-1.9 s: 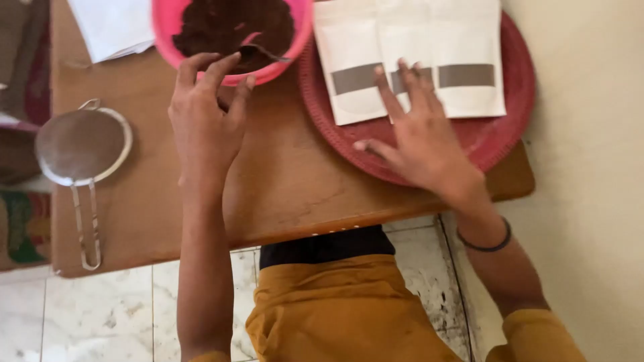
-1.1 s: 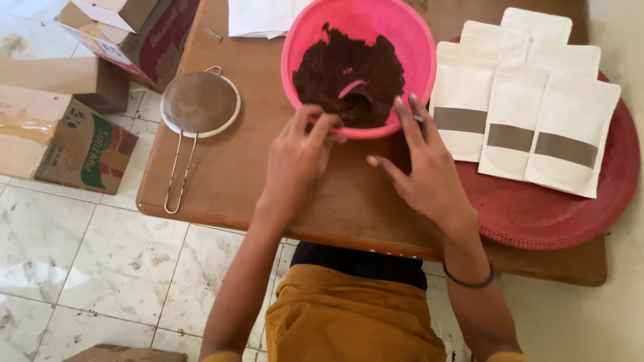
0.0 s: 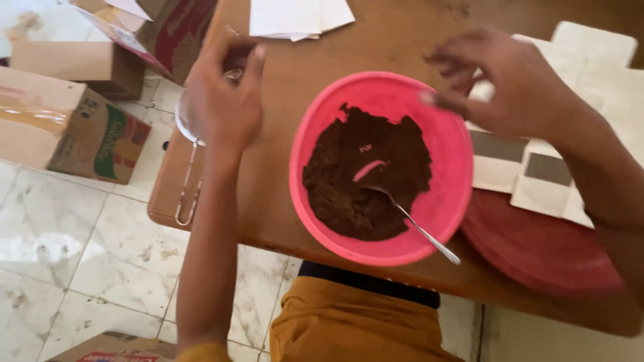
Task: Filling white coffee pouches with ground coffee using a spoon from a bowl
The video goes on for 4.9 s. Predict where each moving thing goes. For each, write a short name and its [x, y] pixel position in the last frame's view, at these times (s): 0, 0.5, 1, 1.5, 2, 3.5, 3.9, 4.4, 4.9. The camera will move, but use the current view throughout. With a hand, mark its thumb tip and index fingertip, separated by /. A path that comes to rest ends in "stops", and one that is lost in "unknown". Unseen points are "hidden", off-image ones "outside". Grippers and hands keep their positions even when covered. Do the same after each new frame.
white coffee pouch with window: [292, 12] outside outside [273, 83] [248, 130] [301, 175] [298, 173] [273, 204] [258, 231]
left hand: [258, 50]/[259, 47] [253, 21]/[256, 20] outside [235, 49]/[219, 23] [346, 176]/[120, 83] [181, 198]/[191, 187] [183, 183]/[198, 174] [361, 240]/[236, 155] [307, 248]/[225, 187]
right hand: [426, 101]/[431, 56] [325, 15]/[344, 25] outside [314, 149]/[298, 148] [316, 248]/[309, 220] [368, 175]/[372, 151] [362, 176]/[364, 152] [332, 212]/[293, 170] [407, 239]/[415, 210]

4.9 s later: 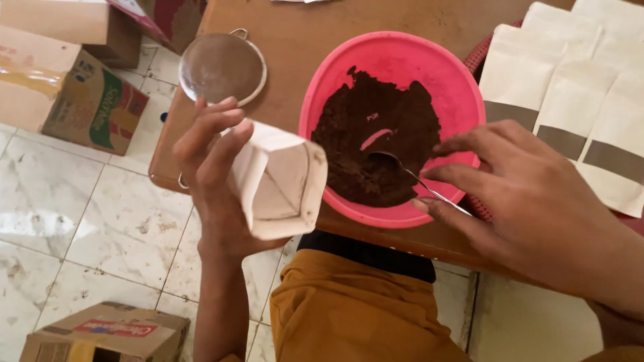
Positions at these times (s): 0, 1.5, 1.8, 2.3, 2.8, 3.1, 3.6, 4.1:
metal spoon: [418, 179] [429, 107] [427, 93] [410, 98] [400, 101] [403, 98] [437, 79] [488, 75]
white coffee pouch with window: [274, 179] [317, 216] [297, 160] [297, 137] [298, 137] [289, 136] [286, 129] [305, 115]
left hand: [320, 205]/[241, 129] [324, 260]/[326, 173] [302, 203]/[307, 123] [304, 176]/[312, 101] [307, 177]/[314, 100] [302, 179]/[300, 97] [330, 169]/[317, 84] [363, 135]/[358, 61]
right hand: [422, 200]/[430, 173] [429, 112]/[433, 107] [431, 111]/[436, 104] [414, 96]/[416, 82] [400, 95]/[396, 90] [402, 90]/[400, 89] [455, 62]/[458, 58] [531, 44]/[534, 43]

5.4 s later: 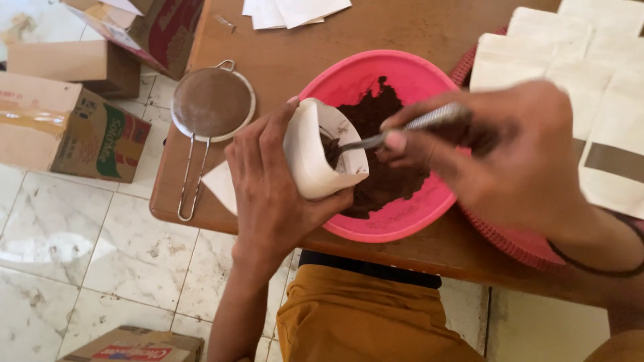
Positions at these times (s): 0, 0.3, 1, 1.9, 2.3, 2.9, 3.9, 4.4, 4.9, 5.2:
metal spoon: [387, 137] [315, 187] [402, 128] [377, 145] [386, 144] [425, 116] [442, 103] [401, 142] [301, 212] [302, 216]
white coffee pouch with window: [297, 159] [277, 171] [245, 173] [296, 202] [298, 201] [286, 184] [283, 169] [299, 168] [277, 185] [274, 181]
left hand: [353, 180]/[288, 108] [334, 190]/[226, 144] [299, 183]/[198, 142] [312, 236]/[288, 165] [319, 234]/[283, 163] [320, 215]/[280, 136] [362, 173]/[322, 104] [352, 185]/[304, 114] [337, 192]/[230, 160] [327, 195]/[225, 156]
right hand: [387, 144]/[389, 124] [349, 221]/[338, 207] [474, 158]/[459, 147] [394, 151]/[389, 139] [385, 145]/[384, 143] [438, 108]/[436, 98] [460, 85]/[466, 73] [413, 137]/[414, 123] [360, 260]/[333, 237] [385, 279]/[343, 241]

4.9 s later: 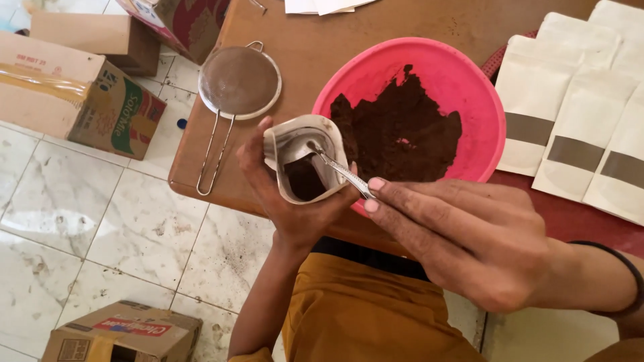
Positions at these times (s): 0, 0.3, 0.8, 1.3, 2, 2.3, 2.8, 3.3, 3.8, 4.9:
pink plastic bowl of ground coffee: [408, 131] [408, 131] [408, 131] [402, 122] [444, 34] stops
metal spoon: [347, 174] [350, 177] [436, 139] [410, 162] [447, 62] [451, 53] stops
white coffee pouch with window: [306, 161] [303, 157] [275, 162] [221, 190] [312, 154] [353, 145] [454, 155] [457, 169] [436, 156] [431, 159]
left hand: [362, 174]/[264, 131] [352, 176]/[260, 127] [335, 182]/[237, 163] [281, 191]/[225, 157] [293, 178]/[338, 129] [328, 169]/[382, 119] [443, 231]/[431, 184] [446, 218]/[435, 220] [451, 216]/[438, 196] [437, 191]/[419, 194]
right hand: [398, 227]/[372, 204] [425, 243]/[381, 209] [454, 178]/[449, 166] [405, 209]/[417, 183] [422, 94]/[456, 45] [421, 213]/[422, 179] [431, 226]/[439, 213] [435, 226]/[454, 196] [447, 200]/[448, 189] [458, 186]/[449, 200]

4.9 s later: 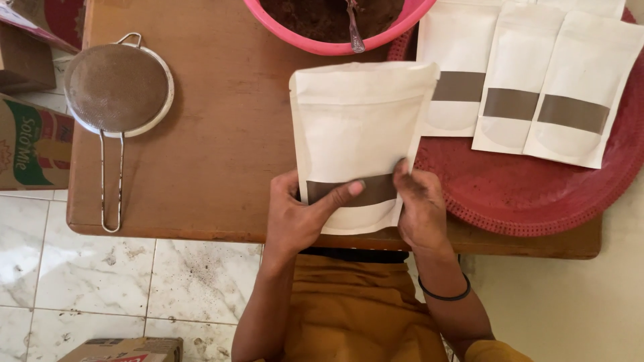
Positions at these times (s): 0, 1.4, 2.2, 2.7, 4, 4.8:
white coffee pouch with window: [358, 147] [378, 110] [359, 155] [362, 167] [365, 208] [365, 212]
left hand: [363, 188]/[346, 193] [356, 198]/[354, 181] [371, 198]/[356, 178] [376, 199]/[359, 187] [371, 196]/[353, 193] [366, 194]/[352, 193]
right hand: [396, 167]/[390, 183] [373, 180]/[377, 167] [383, 182]/[383, 196] [379, 183]/[380, 171] [385, 188]/[386, 186] [369, 192]/[378, 187]

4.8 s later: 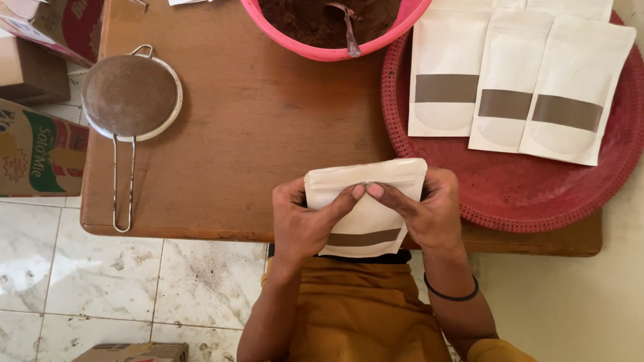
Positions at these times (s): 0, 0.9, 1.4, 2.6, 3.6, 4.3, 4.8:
white coffee pouch with window: [364, 207] [370, 210] [368, 209] [357, 206] [362, 202] [374, 198] [355, 176]
left hand: [365, 189]/[352, 189] [362, 192]/[348, 199] [351, 190]/[338, 194] [364, 194]/[345, 184] [311, 177]/[313, 183] [349, 187]/[332, 175] [330, 167]/[336, 178]
right hand: [368, 188]/[377, 183] [378, 189]/[390, 186] [386, 185]/[402, 176] [393, 177]/[397, 170] [407, 172]/[409, 164] [402, 165]/[415, 161] [362, 181]/[372, 170]

